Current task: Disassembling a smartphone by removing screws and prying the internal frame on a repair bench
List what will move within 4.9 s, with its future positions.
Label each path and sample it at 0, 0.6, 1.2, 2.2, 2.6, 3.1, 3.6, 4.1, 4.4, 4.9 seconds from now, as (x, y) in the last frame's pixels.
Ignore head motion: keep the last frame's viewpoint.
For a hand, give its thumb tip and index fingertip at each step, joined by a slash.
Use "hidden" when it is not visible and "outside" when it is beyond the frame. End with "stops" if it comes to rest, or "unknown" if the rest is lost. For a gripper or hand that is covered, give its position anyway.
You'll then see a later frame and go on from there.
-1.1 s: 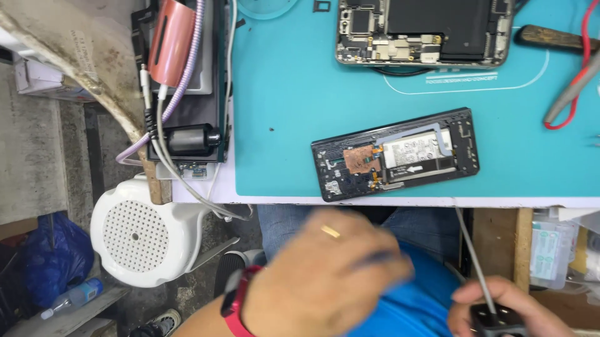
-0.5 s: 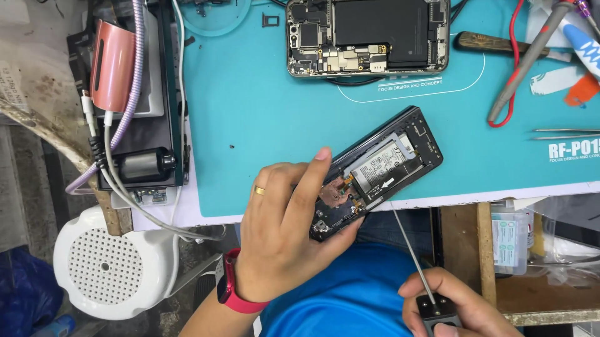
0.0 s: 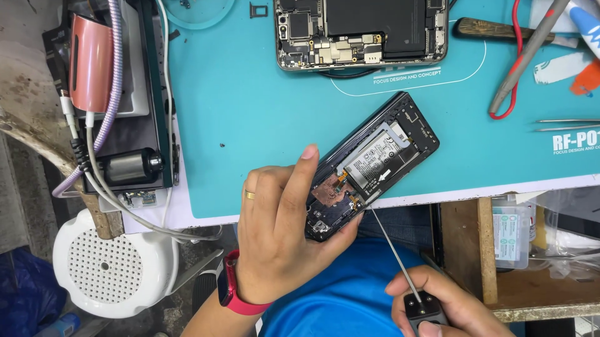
black electric rotary tool with long metal shaft: (421, 303) (421, 296) (420, 295) (424, 292) (424, 289) (423, 288) (425, 284) (425, 284) (427, 276) (430, 274)
right hand: (421, 324)/(388, 292) (418, 316)/(388, 286) (419, 312)/(390, 284) (424, 309)/(394, 284) (426, 308)/(395, 281) (426, 306)/(395, 276) (427, 304)/(395, 272) (428, 303)/(396, 269) (429, 295)/(397, 263) (431, 291)/(400, 260)

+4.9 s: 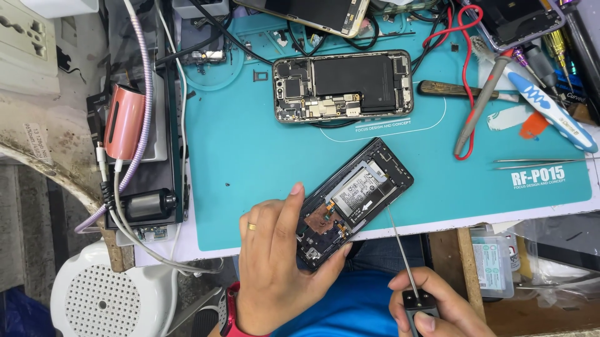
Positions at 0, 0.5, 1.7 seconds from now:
black electric rotary tool with long metal shaft: (418, 301) (420, 297) (428, 286)
right hand: (419, 317)/(391, 288) (420, 311)/(394, 286) (428, 301)/(402, 275)

